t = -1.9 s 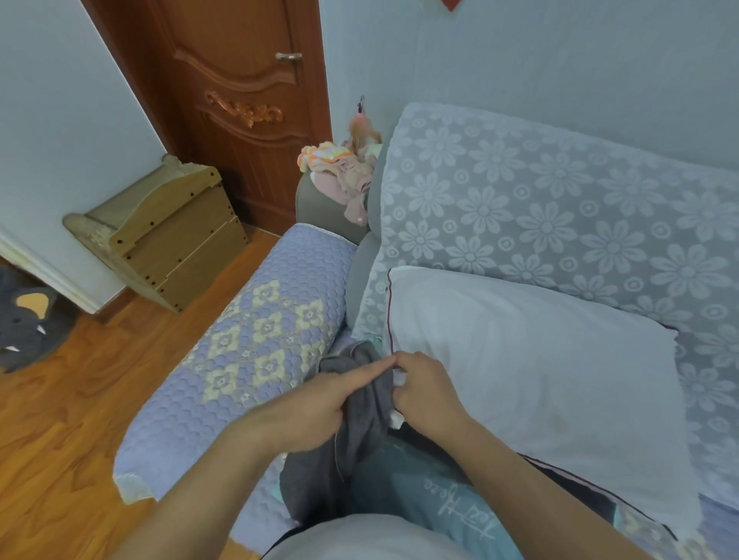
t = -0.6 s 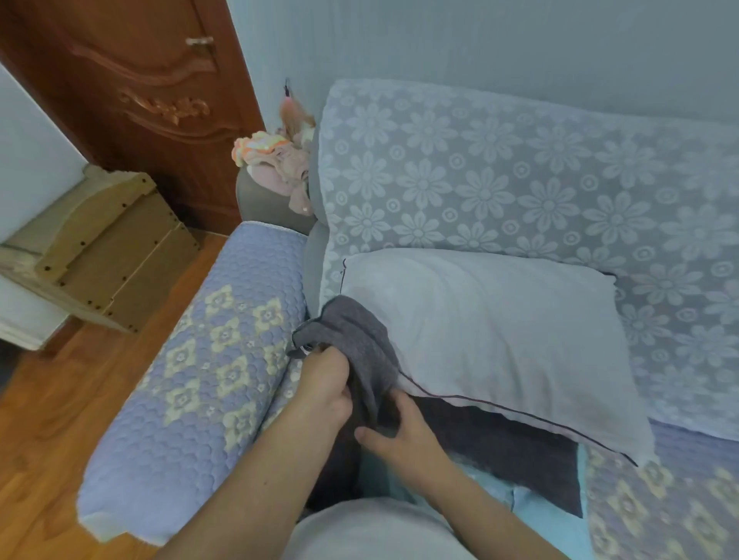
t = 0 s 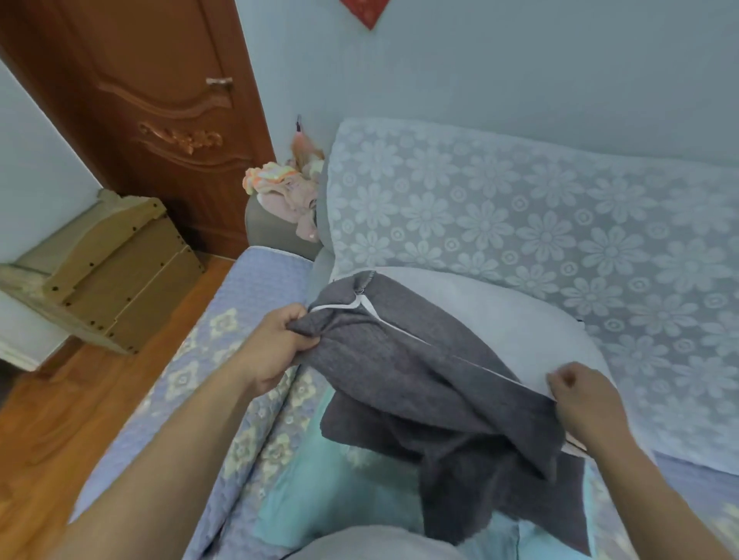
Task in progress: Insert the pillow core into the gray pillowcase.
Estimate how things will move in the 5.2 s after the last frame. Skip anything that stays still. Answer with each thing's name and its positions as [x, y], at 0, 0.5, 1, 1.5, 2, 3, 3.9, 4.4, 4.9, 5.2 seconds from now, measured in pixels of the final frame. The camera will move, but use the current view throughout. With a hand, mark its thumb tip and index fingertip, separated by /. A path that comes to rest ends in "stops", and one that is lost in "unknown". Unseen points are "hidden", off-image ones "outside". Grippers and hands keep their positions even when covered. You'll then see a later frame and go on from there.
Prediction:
gray zippered pillowcase: [436, 393] [417, 434] [504, 448] [461, 395] [436, 373] [420, 244] [341, 78] [457, 309] [482, 327] [465, 334]
white pillow core with red piping: [508, 335] [508, 335] [483, 320] [527, 378] [562, 413] [482, 359] [399, 250] [423, 406] [406, 415] [403, 425]
left hand: [312, 346]/[301, 333] [336, 396]/[343, 331] [450, 434]/[517, 396] [429, 467]/[496, 437] [373, 328]/[439, 329] [305, 178]/[354, 184] outside [386, 334]/[389, 319] [400, 339]/[396, 341] [415, 368]/[410, 369]
right hand: [556, 370]/[553, 388] [360, 380]/[339, 316] [437, 310]/[376, 316] [386, 287]/[346, 294] [444, 227]/[430, 236] [581, 52]/[594, 97] outside [539, 378]/[530, 388] [573, 425]/[560, 425] [573, 422]/[560, 422]

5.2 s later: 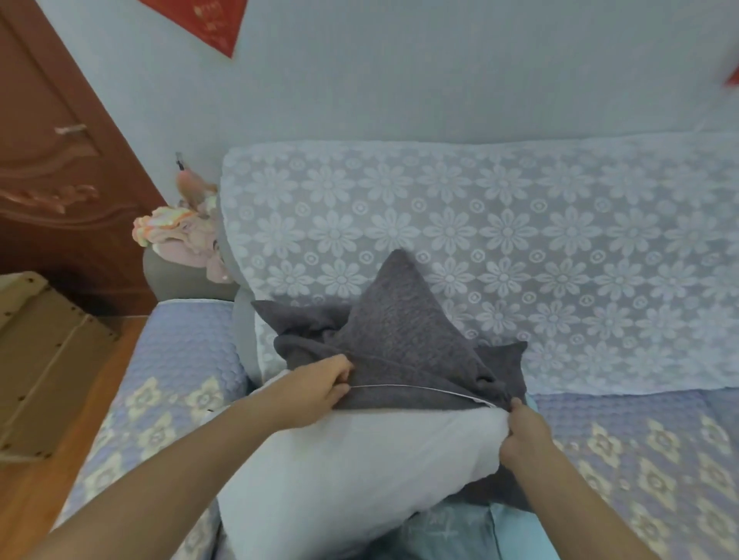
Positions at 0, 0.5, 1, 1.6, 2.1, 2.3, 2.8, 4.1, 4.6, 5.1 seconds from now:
gray zippered pillowcase: [395, 346] [389, 350] [282, 410] [251, 373] [259, 380] [243, 398] [270, 409] [335, 490] [330, 505] [376, 497]
white pillow core with red piping: [352, 462] [349, 475] [253, 538] [251, 533] [243, 524] [204, 539] [216, 541] outside outside outside
left hand: [351, 399]/[347, 401] [310, 428]/[310, 431] [364, 491]/[350, 486] [312, 415]/[275, 390] [257, 451]/[255, 449] [299, 466]/[286, 486] [288, 527]/[295, 495] [247, 468]/[233, 465] [220, 486]/[235, 467] [330, 486]/[350, 442]
right hand: [509, 402]/[500, 404] [501, 407]/[494, 405] [390, 362]/[369, 373] [315, 399]/[298, 403] [327, 424]/[323, 426] [307, 437]/[291, 436] [358, 471]/[354, 478] [363, 479]/[337, 402] [361, 473]/[351, 442] [423, 490]/[407, 466]

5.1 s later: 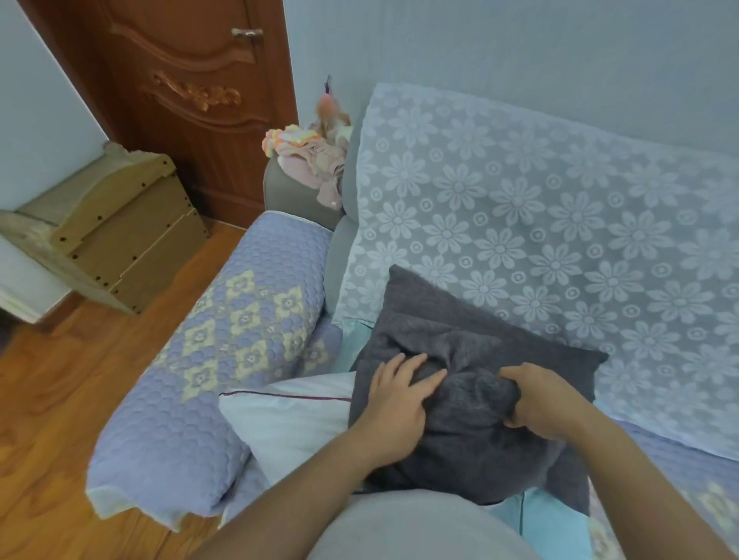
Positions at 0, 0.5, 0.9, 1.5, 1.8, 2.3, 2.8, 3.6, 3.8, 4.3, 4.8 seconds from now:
gray zippered pillowcase: [456, 416] [439, 416] [450, 414] [443, 383] [486, 229] [478, 334] [398, 355] [553, 282] [568, 278] [592, 289] [595, 297]
white pillow core with red piping: [318, 425] [323, 445] [322, 425] [339, 442] [361, 311] [357, 369] [321, 412] [435, 382] [456, 392] [491, 446] [479, 431]
left hand: [416, 393]/[439, 366] [362, 352]/[353, 375] [395, 377]/[383, 390] [328, 317]/[348, 319] [268, 190]/[286, 183] [373, 249]/[374, 241] [256, 352]/[263, 351] [463, 284]/[464, 299] [512, 306]/[512, 318] [565, 391]/[566, 388] [548, 324]/[546, 329]
right hand: [502, 426]/[497, 399] [498, 423]/[480, 389] [503, 425]/[487, 392] [498, 331]/[499, 322] [734, 191]/outside [617, 331]/[632, 312] [492, 317]/[493, 302] [469, 332]/[473, 263] [501, 331]/[487, 280] [569, 302]/[566, 279] [586, 316]/[600, 274]

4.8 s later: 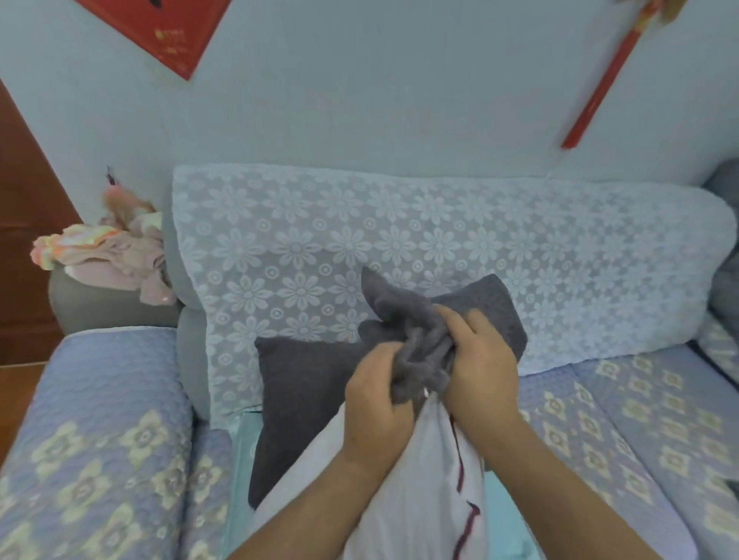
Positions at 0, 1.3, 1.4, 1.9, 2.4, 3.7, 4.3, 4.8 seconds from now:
gray zippered pillowcase: [436, 323] [447, 332] [444, 329] [458, 329] [429, 339] [402, 328] [405, 320] [394, 352]
white pillow core with red piping: [404, 479] [413, 469] [407, 472] [410, 471] [385, 476] [350, 461] [347, 451] [309, 485]
left hand: [416, 360]/[416, 365] [418, 362]/[412, 346] [420, 362]/[402, 339] [426, 370]/[425, 351] [370, 346]/[364, 339] [340, 426]/[310, 380] [309, 422]/[328, 385] [295, 390]/[321, 397]
right hand: [436, 338]/[432, 303] [451, 333]/[446, 297] [436, 355]/[427, 319] [452, 343]/[432, 317] [419, 384]/[383, 347] [359, 380]/[324, 324] [322, 362]/[336, 292] [328, 473]/[270, 399]

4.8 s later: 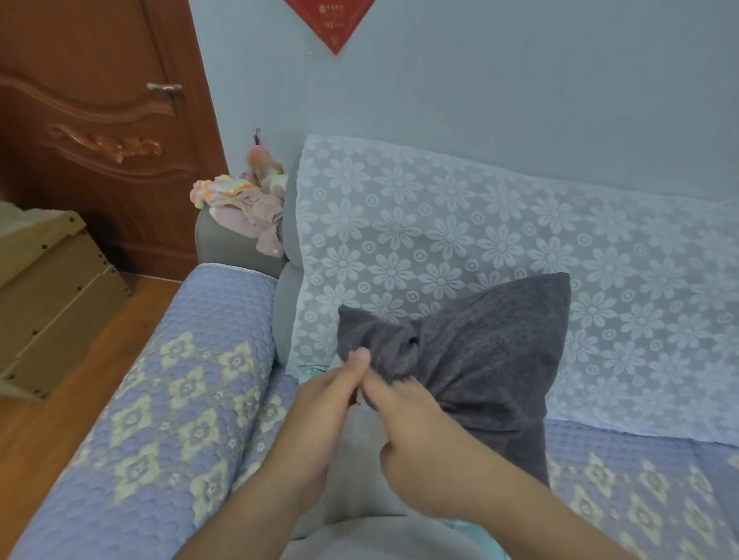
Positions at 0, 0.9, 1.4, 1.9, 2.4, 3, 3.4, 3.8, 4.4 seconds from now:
gray zippered pillowcase: [479, 352] [460, 363] [463, 367] [506, 288] [459, 221] [501, 289] [544, 322] [592, 329] [636, 317]
white pillow core with red piping: [364, 450] [405, 474] [398, 472] [384, 366] [331, 186] [399, 290] [424, 299] [443, 336] [497, 328]
left hand: [371, 358]/[393, 373] [347, 390]/[378, 392] [355, 386]/[376, 384] [409, 209]/[423, 214] outside/[424, 18] [452, 140]/[452, 145] [455, 200]/[456, 153] [492, 246]/[489, 226] [630, 200]/[695, 198]
right hand: [384, 447]/[345, 360] [388, 406]/[373, 366] [407, 405]/[401, 403] [508, 220]/[516, 210] [603, 147]/[629, 129] [625, 263]/[646, 211] [485, 218]/[528, 152] [497, 223]/[506, 201] [666, 164]/[713, 106]

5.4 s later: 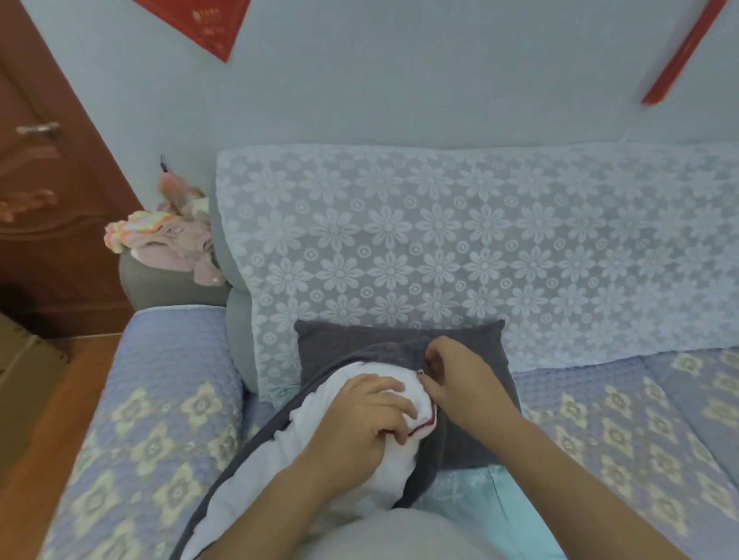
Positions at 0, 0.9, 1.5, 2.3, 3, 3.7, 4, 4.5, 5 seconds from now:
gray zippered pillowcase: [375, 356] [332, 357] [335, 366] [285, 434] [308, 421] [281, 442] [284, 449] [315, 402] [587, 429]
white pillow core with red piping: [323, 450] [286, 448] [324, 454] [303, 422] [265, 364] [226, 388] [271, 399] [314, 336] [617, 361]
left hand: [373, 421]/[399, 437] [372, 437]/[396, 393] [281, 413]/[293, 395] [204, 416]/[204, 412] [288, 432]/[293, 382] [287, 455]/[297, 436] [148, 448]/[146, 451] [184, 317]/[186, 337] [414, 301]/[404, 321]
right hand: [419, 372]/[427, 363] [403, 366]/[401, 358] [447, 373]/[438, 343] [447, 306]/[436, 310] [363, 327]/[344, 317] [323, 394]/[318, 390] [366, 386]/[377, 386] [454, 315]/[470, 330] outside

